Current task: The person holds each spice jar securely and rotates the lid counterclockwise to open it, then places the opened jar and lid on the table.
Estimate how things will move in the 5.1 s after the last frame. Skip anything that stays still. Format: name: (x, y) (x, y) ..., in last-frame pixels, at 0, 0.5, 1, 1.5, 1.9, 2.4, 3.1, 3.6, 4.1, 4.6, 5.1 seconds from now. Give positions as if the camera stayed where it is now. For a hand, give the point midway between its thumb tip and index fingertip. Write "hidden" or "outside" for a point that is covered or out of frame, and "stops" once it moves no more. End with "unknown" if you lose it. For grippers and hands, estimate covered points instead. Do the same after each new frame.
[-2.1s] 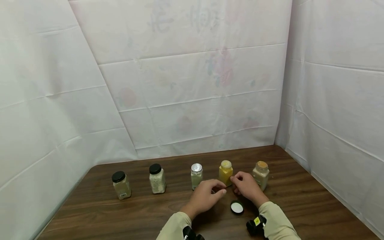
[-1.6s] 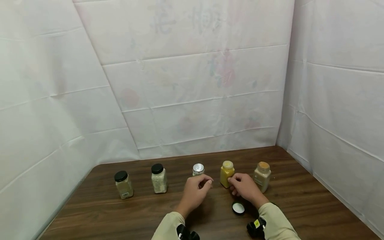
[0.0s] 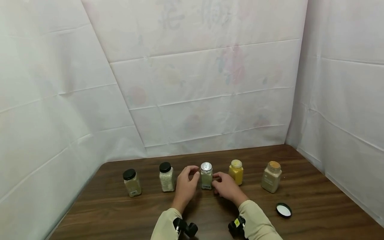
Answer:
left hand: (194, 171) (196, 171) (197, 169) (200, 170) (200, 171) (201, 171) (202, 171) (202, 172) (200, 172) (200, 172) (197, 172)

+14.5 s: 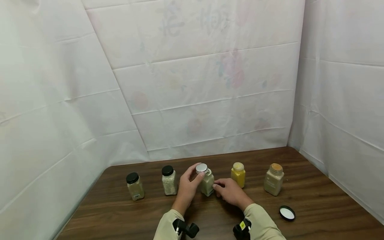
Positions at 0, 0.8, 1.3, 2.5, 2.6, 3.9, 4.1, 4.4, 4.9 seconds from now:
silver metal lid: (202, 168) (189, 181) (197, 189) (211, 207) (211, 207) (215, 212) stops
left hand: (197, 169) (186, 183) (195, 191) (210, 208) (210, 208) (213, 212) (206, 202) (186, 187) (158, 182)
right hand: (207, 186) (208, 186) (208, 186) (208, 186) (208, 186) (210, 188) (209, 190) (206, 195) (194, 201)

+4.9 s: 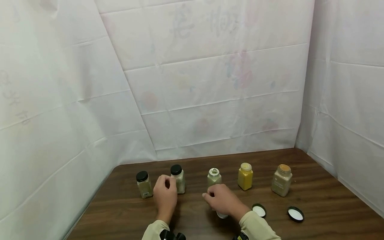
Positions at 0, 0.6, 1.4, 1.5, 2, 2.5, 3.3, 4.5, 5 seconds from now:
left hand: (167, 181) (166, 173) (168, 173) (168, 172) (167, 170) (169, 168) (172, 169) stops
right hand: (202, 200) (184, 203) (177, 188) (177, 186) (176, 180) (177, 180) stops

